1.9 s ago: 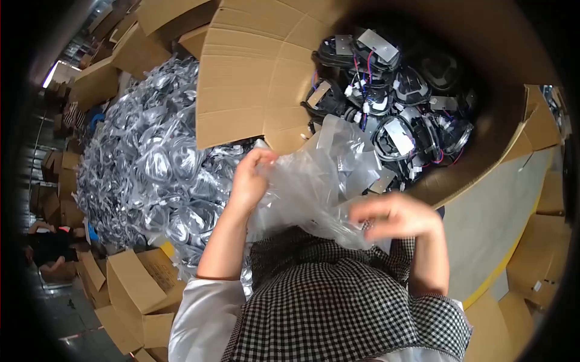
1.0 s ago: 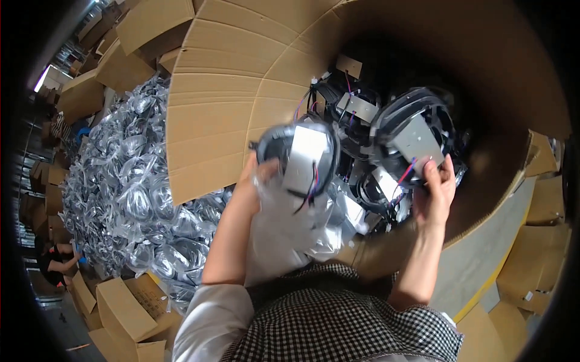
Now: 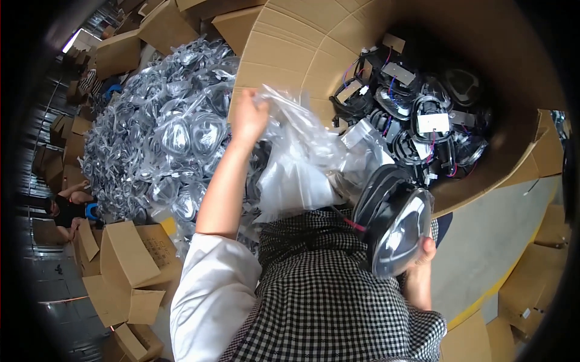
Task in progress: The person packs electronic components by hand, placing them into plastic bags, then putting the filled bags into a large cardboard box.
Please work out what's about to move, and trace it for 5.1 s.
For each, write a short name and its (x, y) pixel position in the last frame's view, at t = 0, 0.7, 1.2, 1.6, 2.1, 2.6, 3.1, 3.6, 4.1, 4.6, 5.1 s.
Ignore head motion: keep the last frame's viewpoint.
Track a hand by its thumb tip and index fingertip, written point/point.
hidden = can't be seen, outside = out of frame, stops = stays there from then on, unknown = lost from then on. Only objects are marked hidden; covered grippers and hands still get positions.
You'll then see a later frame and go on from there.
clear plastic bag: (304, 131) (337, 169) (345, 165) (348, 177) (338, 179) (322, 218) (235, 218) (241, 233) (241, 233) hidden hidden
clear plastic bag: (361, 154) (361, 154) (361, 154) (361, 154) (361, 154) (361, 154) (353, 166) (392, 181) (378, 175) (379, 183) (393, 140)
black lamp with clear lens and wires: (401, 231) (342, 166) (322, 186) (329, 190) (327, 200) (326, 209) (282, 224) (241, 237) hidden hidden hidden
black lamp with clear lens and wires: (376, 201) (327, 156) (309, 193) (320, 199) (317, 200) (314, 201) (276, 217) (240, 231) hidden hidden hidden
left hand: (262, 101)/(256, 93) (317, 250)/(320, 236) (277, 189)/(284, 186) (293, 174)/(303, 168) (300, 177)/(345, 183) (245, 215)/(245, 218) (258, 229)/(256, 229) (352, 213)/(362, 210) (354, 189)/(362, 194) (350, 172)/(356, 179) (383, 97)/(385, 90)
right hand: (429, 241)/(412, 199) (352, 178)/(383, 169) (409, 146)/(406, 135) (386, 174)/(380, 148) (326, 224)/(312, 214) (352, 243)/(350, 238) (364, 197)/(363, 194) (447, 175)/(437, 170) (393, 205)/(412, 190) (380, 200)/(401, 158) (430, 126)/(449, 114)

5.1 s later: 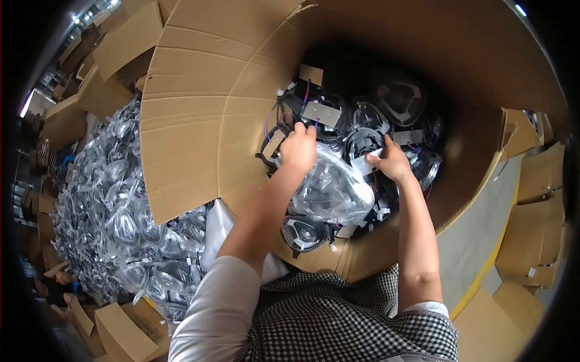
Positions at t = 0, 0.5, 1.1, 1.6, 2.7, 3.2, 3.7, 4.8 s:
clear plastic bag: (328, 188) (311, 272) (279, 285) (284, 283) (238, 251) (271, 257) (263, 277) (187, 326)
black lamp with clear lens and wires: (366, 152) (338, 164) (254, 257) (245, 275) (253, 330) (298, 235) (269, 279) (197, 328)
black lamp with clear lens and wires: (322, 134) (304, 225) (275, 268) (279, 267) (213, 315) (272, 233) (255, 286) (187, 322)
left hand: (308, 143)/(309, 133) (301, 252)/(296, 242) (269, 286)/(266, 278) (272, 284)/(268, 274) (189, 258)/(188, 250) (255, 325)/(259, 316) (215, 293)/(216, 290) (139, 325)/(149, 330)
right hand: (368, 159)/(389, 135) (344, 197)/(368, 154) (234, 262)/(229, 210) (225, 303)/(208, 237) (254, 317)/(234, 292) (296, 251)/(315, 219) (348, 264)/(340, 235) (234, 278)/(235, 273)

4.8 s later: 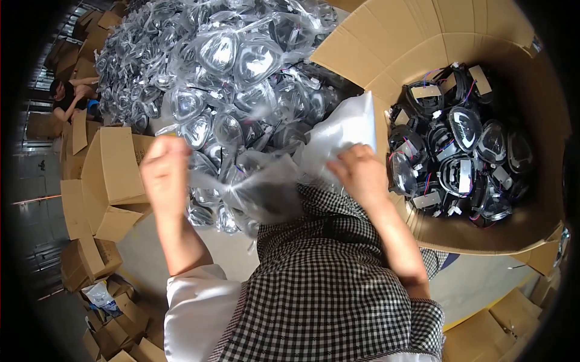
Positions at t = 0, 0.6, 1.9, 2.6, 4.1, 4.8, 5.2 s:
clear plastic bag: (258, 186) (269, 135) hidden hidden hidden hidden hidden
clear plastic bag: (340, 136) (348, 143) (431, 171) (306, 203) (448, 179) (388, 222) (227, 195)
black lamp with clear lens and wires: (270, 195) (272, 137) hidden hidden hidden hidden hidden
black lamp with clear lens and wires: (263, 181) (268, 131) hidden hidden hidden hidden hidden
black lamp with clear lens and wires: (464, 128) (464, 128) (466, 121) (426, 188) (443, 173) (383, 228) (205, 222)
black lamp with clear lens and wires: hidden hidden (476, 194) (451, 211) (455, 177) (396, 222) (230, 208)
left hand: (190, 149)/(195, 164) (333, 134)/(340, 144) (453, 134)/(467, 121) (403, 119)/(408, 115) (419, 190)/(435, 182) (368, 201)/(348, 200) (205, 151)/(205, 160)
right hand: (342, 166)/(346, 162) (364, 187)/(367, 178) (464, 198)/(485, 190) (441, 240)/(469, 202) (494, 237)/(509, 192) (440, 232)/(441, 213) (347, 160)/(355, 156)

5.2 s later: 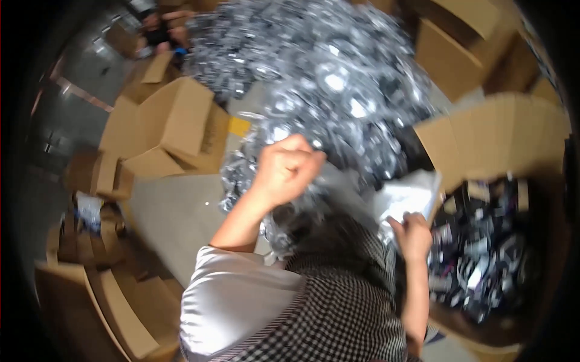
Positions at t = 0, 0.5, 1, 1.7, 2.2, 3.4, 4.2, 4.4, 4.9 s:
clear plastic bag: hidden (400, 203) (398, 201) (419, 215) (438, 274) (417, 275) (435, 225) (438, 232) (441, 246)
black lamp with clear lens and wires: hidden (474, 266) (474, 266) (474, 266) (474, 266) (458, 287) (450, 333) (473, 336) (468, 334)
black lamp with clear lens and wires: hidden (475, 238) (475, 238) (475, 238) (475, 238) (466, 264) (475, 335) (493, 345) (499, 323)
left hand: (314, 159)/(309, 166) (375, 189)/(375, 197) (375, 191)/(374, 197) (417, 237)/(415, 243) (435, 271)/(436, 267) (432, 268)/(450, 240) (445, 180)/(444, 181) (443, 201)/(441, 201) (448, 222)/(450, 211)
right hand: (401, 221)/(408, 221) (393, 225)/(396, 224) (385, 232)/(390, 224) (413, 257)/(420, 251) (430, 280)/(458, 261) (448, 303)/(475, 292) (442, 352)/(452, 358) (456, 341)/outside (468, 359)/(479, 351)

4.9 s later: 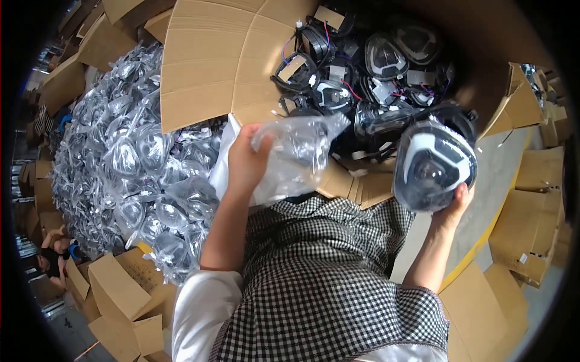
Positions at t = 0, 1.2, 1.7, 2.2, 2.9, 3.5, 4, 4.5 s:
clear plastic bag: (295, 156) (270, 168) (267, 136) (308, 170) (303, 170) (275, 207) (275, 218) (172, 253)
black lamp with clear lens and wires: (433, 167) (403, 241) (285, 173) (312, 179) (307, 180) (263, 203) (273, 213) (174, 252)
black lamp with clear lens and wires: (449, 127) (373, 208) (275, 152) (294, 177) (291, 187) (255, 202) (275, 203) (182, 254)
left hand: (272, 137)/(264, 127) (261, 141)/(257, 104) (216, 190)/(212, 163) (255, 186)/(267, 179) (237, 211)/(243, 194) (264, 207)/(285, 229) (259, 263)/(267, 251) (94, 276)/(104, 273)
right hand: (463, 189)/(469, 161) (435, 238)/(403, 170) (303, 148)/(297, 141) (368, 142)/(390, 110) (383, 170)/(385, 153) (312, 257)/(299, 231) (290, 283)/(280, 276) (285, 300)/(279, 297)

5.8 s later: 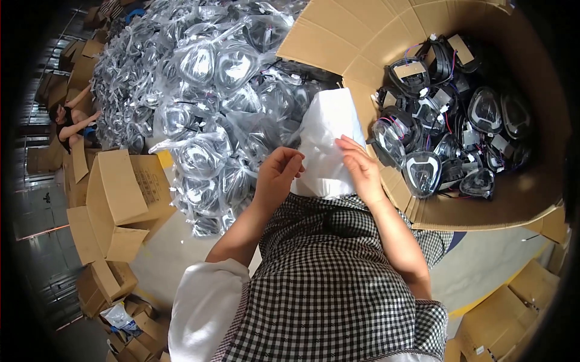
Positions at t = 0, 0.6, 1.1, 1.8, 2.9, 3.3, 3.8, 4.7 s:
clear plastic bag: (328, 145) (329, 142) (329, 149) (337, 147) (425, 118) (417, 95) (413, 109) (380, 132)
black lamp with clear lens and wires: (485, 111) (485, 111) (485, 111) (485, 111) (485, 111) (481, 115) (480, 154) (425, 262)
black lamp with clear lens and wires: (410, 77) (410, 77) (410, 77) (410, 77) (410, 77) (425, 65) (411, 62) (406, 201)
left hand: (299, 158)/(302, 158) (299, 121)/(323, 136) (312, 138)/(318, 144) (317, 139)/(318, 141) (404, 71)/(405, 70) (432, 62)/(441, 61) (421, 74)/(425, 43) (362, 80)/(356, 68)
right hand: (341, 162)/(338, 156) (350, 172)/(348, 166) (360, 164)/(361, 160) (363, 159)/(361, 150) (469, 141)/(473, 140) (471, 122)/(481, 135) (458, 169)/(471, 152) (438, 271)/(440, 214)

